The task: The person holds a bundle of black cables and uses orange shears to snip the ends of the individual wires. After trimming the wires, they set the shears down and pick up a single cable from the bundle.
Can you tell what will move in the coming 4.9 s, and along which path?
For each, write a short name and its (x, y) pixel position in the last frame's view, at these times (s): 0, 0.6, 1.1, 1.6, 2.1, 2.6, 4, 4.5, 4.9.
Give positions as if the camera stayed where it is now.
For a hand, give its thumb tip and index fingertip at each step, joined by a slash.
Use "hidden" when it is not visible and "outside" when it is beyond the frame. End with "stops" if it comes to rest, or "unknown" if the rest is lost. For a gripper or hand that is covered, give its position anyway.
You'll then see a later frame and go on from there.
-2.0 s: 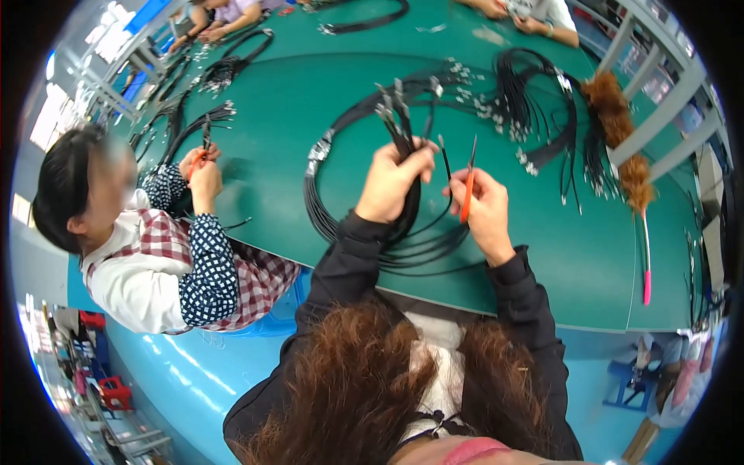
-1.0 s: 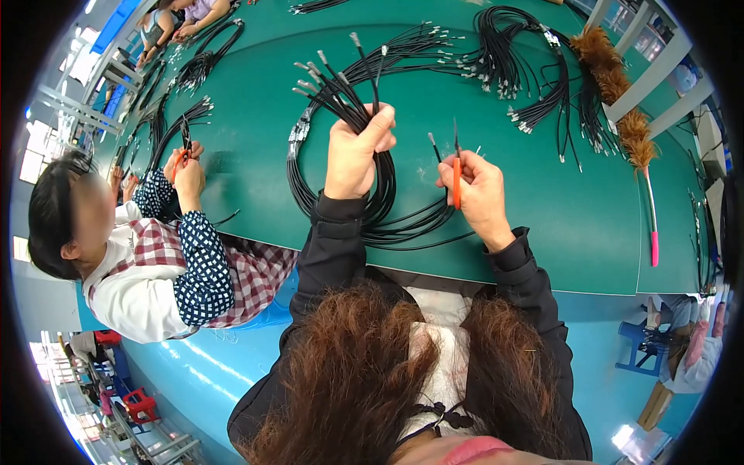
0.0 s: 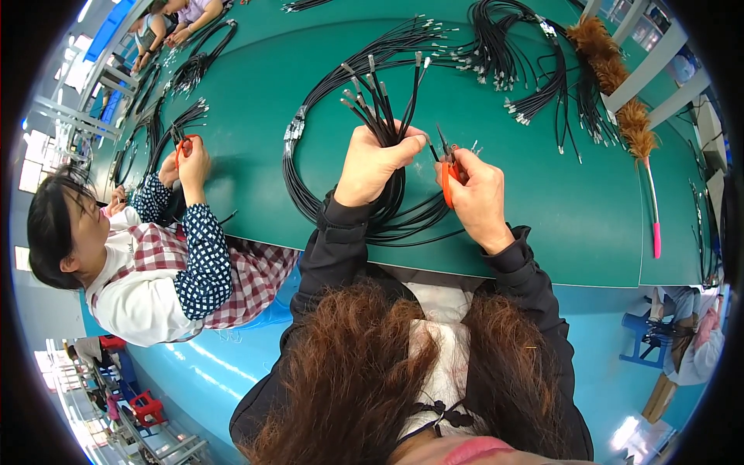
bundle of black cables: (387, 130) (391, 131) (404, 127) (405, 122) (403, 136) stops
orange-handled shears: (448, 170) (461, 168) (463, 163) (465, 161) (462, 142) (475, 135) stops
left hand: (422, 141)/(419, 137) (422, 135)/(424, 131) (433, 132)/(433, 131) (436, 130)/(435, 128) (435, 141)/(434, 139) (432, 142)/(434, 140) (433, 139)/(430, 134) (433, 141)/(430, 132) (430, 131)/(427, 127)
right hand: (442, 166)/(449, 164) (445, 163)/(445, 165) (445, 159)/(447, 160) (448, 155)/(450, 156) (442, 137)/(443, 133) (455, 132)/(451, 134) (453, 129)/(450, 134) (451, 126)/(448, 130) (450, 125)/(447, 129)

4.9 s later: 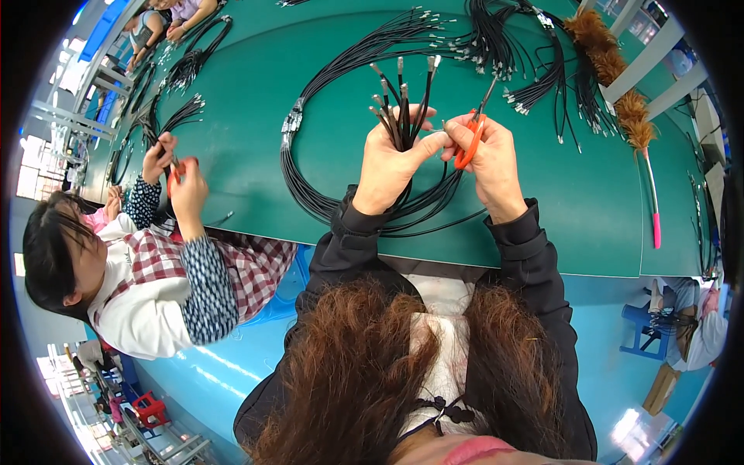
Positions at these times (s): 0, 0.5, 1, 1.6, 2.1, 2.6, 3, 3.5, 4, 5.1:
bundle of black cables: (402, 135) (405, 123) (412, 129) (416, 128) (407, 123) (417, 124) (419, 128) stops
orange-handled shears: (474, 131) (480, 121) (473, 133) (472, 124) (486, 142) (474, 166) (480, 162) (481, 163) (490, 166) (480, 172)
left hand: (431, 128)/(428, 123) (433, 117)/(431, 116) (441, 132)/(439, 135) (438, 131)/(444, 135) (429, 124)/(437, 127) (438, 128)/(444, 134) stops
right hand: (452, 122)/(448, 125) (459, 111)/(455, 116) (453, 125)/(448, 128) (451, 120)/(450, 128) (475, 120)/(462, 150) (464, 145)/(460, 191) (468, 140)/(471, 189) (467, 143)/(475, 190) (477, 145)/(479, 194) (458, 163)/(477, 196)

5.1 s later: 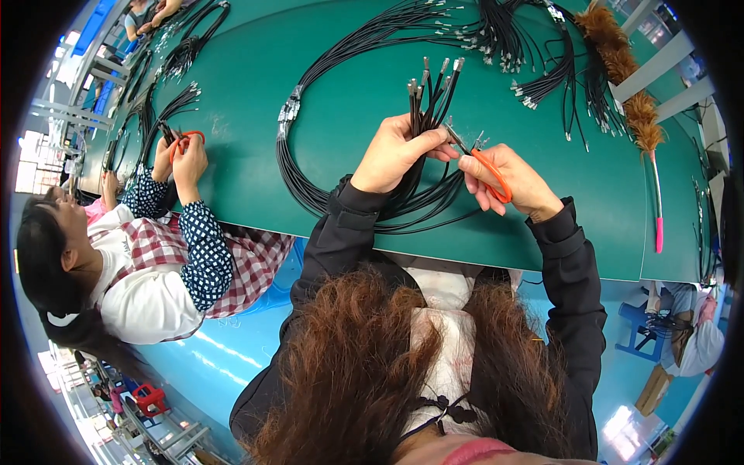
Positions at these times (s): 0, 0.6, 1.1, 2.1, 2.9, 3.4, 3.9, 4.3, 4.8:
bundle of black cables: (423, 121) (421, 117) (409, 116) (409, 126) (406, 131) (410, 129) (410, 132) (411, 126) (415, 131)
orange-handled shears: (484, 169) (486, 171) (520, 153) (495, 153) (485, 167) (490, 163) (487, 168) (497, 152) (497, 122)
left hand: (443, 131)/(448, 131) (441, 125)/(445, 126) (431, 119)/(435, 123) (435, 127)/(441, 122) (443, 139)/(443, 134) (443, 135)/(442, 134) (440, 135)/(441, 136) (441, 125)/(443, 125) (445, 132)/(444, 126)
right hand: (462, 159)/(479, 193) (463, 160)/(478, 190) (501, 141)/(498, 158) (468, 153)/(467, 157) (462, 176)/(466, 179) (463, 169)/(467, 173) (464, 170)/(467, 174) (468, 155)/(465, 152) (464, 116)/(457, 121)

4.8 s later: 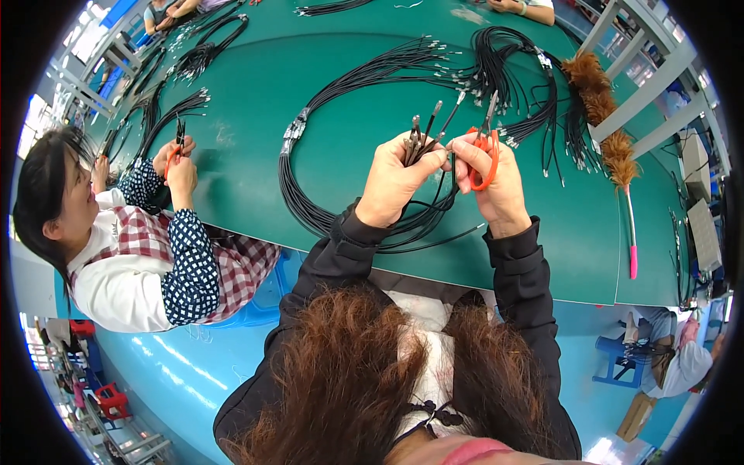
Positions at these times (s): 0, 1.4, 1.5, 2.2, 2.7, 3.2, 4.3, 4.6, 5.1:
bundle of black cables: (415, 153) (418, 161) (409, 161) (394, 144) (358, 140) (385, 149) (386, 159) (388, 162) (391, 164)
orange-handled shears: (485, 149) (493, 157) (487, 157) (422, 190) (435, 192) (443, 200) (450, 193) (449, 196) (448, 201)
left hand: (440, 155)/(440, 151) (439, 169)/(438, 160) (437, 167)/(436, 158) (416, 155)/(415, 144) (395, 142)/(396, 136) (423, 155)/(420, 149) (421, 170)/(419, 165) (420, 170)/(419, 167) (422, 173)/(421, 171)
right hand: (458, 142)/(451, 147) (477, 143)/(465, 142) (473, 143)/(461, 141) (406, 191)/(408, 185) (418, 188)/(420, 189) (426, 193)/(427, 193) (432, 186)/(430, 185) (432, 190)/(432, 189) (434, 194)/(434, 192)

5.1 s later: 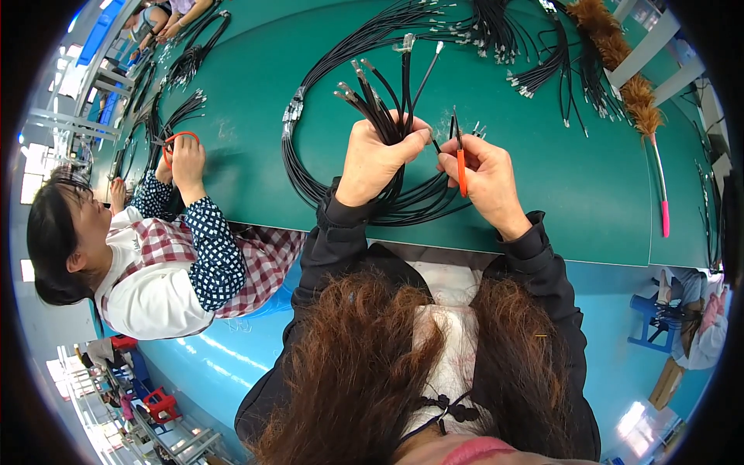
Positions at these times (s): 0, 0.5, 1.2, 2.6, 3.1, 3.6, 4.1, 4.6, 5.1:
bundle of black cables: (392, 131) (397, 136) (401, 136) (400, 135) (402, 138) (408, 134) (409, 135) (404, 133) (393, 125)
orange-handled shears: (460, 163) (459, 144) (466, 134) (471, 136) (467, 138) (471, 132) (474, 130) (471, 126) (460, 117)
left hand: (426, 136)/(426, 134) (428, 138)/(429, 134) (430, 136)/(430, 132) (429, 131)/(429, 131) (432, 132)/(431, 128) (431, 132)/(427, 132) (433, 132)/(431, 129) (429, 130)/(429, 129) (420, 121)/(422, 118)
right hand: (443, 158)/(444, 155) (438, 140)/(437, 138) (445, 129)/(442, 133) (448, 130)/(444, 131) (447, 132)/(445, 134) (449, 125)/(447, 126) (452, 123)/(449, 124) (447, 117)/(444, 118) (437, 112)/(432, 113)

